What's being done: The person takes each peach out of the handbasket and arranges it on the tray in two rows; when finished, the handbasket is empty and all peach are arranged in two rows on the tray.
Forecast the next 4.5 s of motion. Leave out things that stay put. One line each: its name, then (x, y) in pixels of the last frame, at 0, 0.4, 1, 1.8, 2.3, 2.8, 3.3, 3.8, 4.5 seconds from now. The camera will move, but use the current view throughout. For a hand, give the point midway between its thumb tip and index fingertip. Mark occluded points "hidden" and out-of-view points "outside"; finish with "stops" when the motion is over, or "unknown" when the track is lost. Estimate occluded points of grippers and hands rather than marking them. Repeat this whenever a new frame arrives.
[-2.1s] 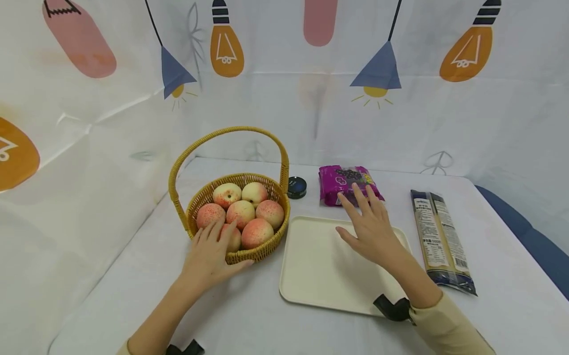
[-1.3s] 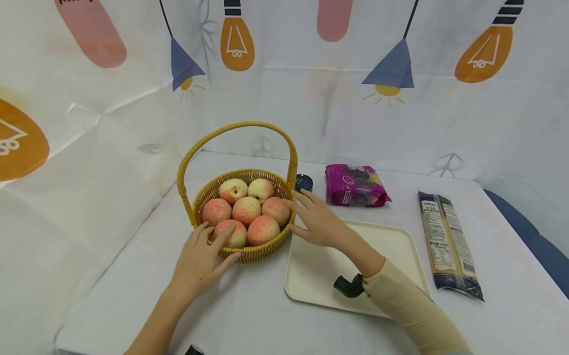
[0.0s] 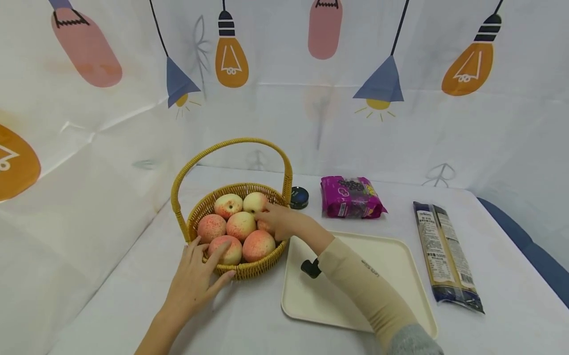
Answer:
pink and yellow peach: (269, 222) (269, 222) (270, 218) (283, 210) (304, 209) (337, 220) (371, 236) (387, 244) (389, 246)
right hand: (265, 230) (258, 232) (265, 229) (277, 220) (298, 219) (331, 230) (365, 245) (385, 252) (384, 249)

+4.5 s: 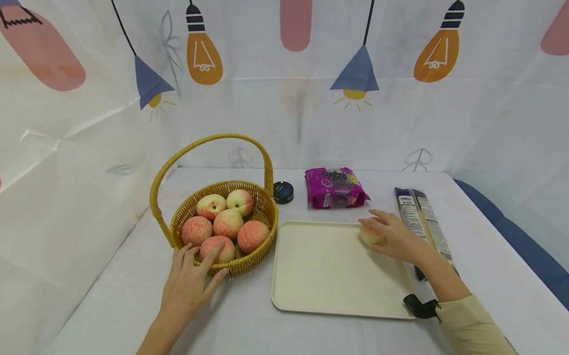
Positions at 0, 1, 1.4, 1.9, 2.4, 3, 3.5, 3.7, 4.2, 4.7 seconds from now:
right hand: (369, 236) (320, 225) (286, 231) (258, 242) (246, 257) (247, 252) (245, 250) (245, 248) (240, 244) (239, 241)

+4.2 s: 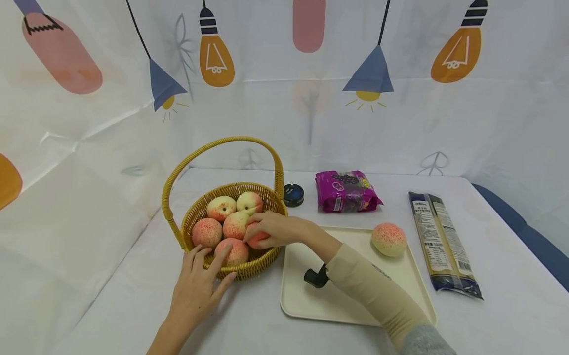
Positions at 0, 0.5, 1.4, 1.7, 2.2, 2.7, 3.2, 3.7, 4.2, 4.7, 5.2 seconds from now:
pink and yellow peach: (260, 236) (258, 232) (271, 222) (282, 220) (315, 219) (343, 228) (352, 234) stops
right hand: (249, 248) (248, 244) (262, 234) (276, 232) (310, 229) (338, 236) (347, 241) (347, 240) (341, 236) (327, 238) (298, 238)

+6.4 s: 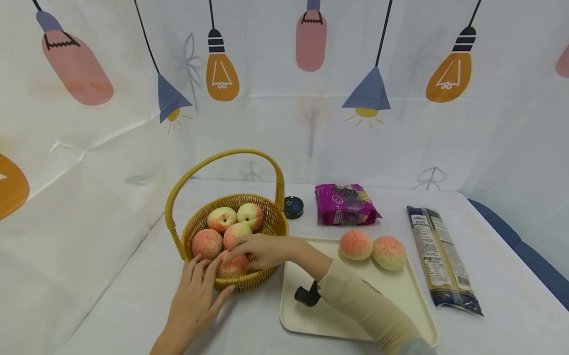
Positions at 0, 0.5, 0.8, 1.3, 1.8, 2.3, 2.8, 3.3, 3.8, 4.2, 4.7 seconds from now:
pink and yellow peach: (232, 263) (230, 264) (229, 264) (229, 263) (230, 258) (244, 244) (263, 230) (282, 224) (303, 223) (318, 229) (324, 238)
right hand: (236, 268) (224, 275) (221, 274) (221, 272) (225, 265) (238, 252) (260, 236) (279, 231) (299, 232) (314, 241) (318, 249)

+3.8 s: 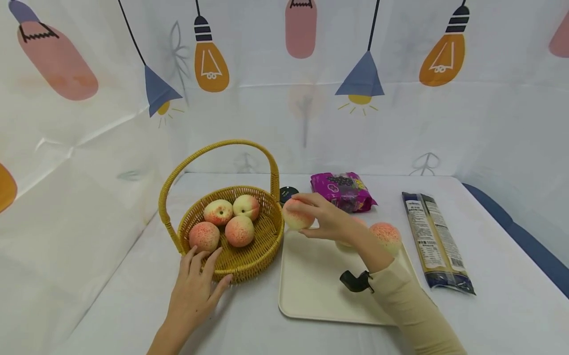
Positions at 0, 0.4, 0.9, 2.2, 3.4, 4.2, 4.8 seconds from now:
pink and yellow peach: (299, 214) (314, 220) (320, 228) (320, 232) hidden (320, 233) (320, 233)
right hand: (295, 223) (310, 231) (315, 239) (315, 243) (270, 232) (238, 244) (230, 243)

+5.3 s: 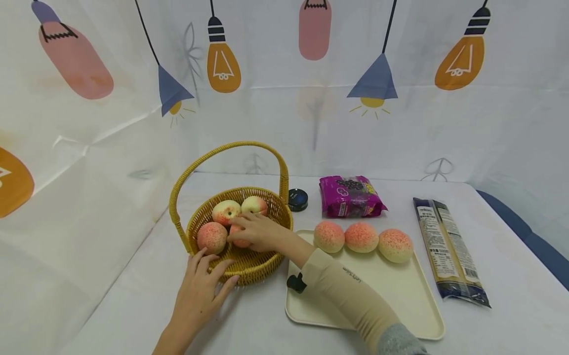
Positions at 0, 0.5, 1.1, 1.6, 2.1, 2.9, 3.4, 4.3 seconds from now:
pink and yellow peach: (243, 234) (242, 232) (246, 229) (254, 226) (272, 223) (309, 225) (339, 236) (395, 270)
right hand: (234, 243) (234, 242) (238, 239) (247, 237) (266, 232) (303, 235) (335, 246) (390, 279)

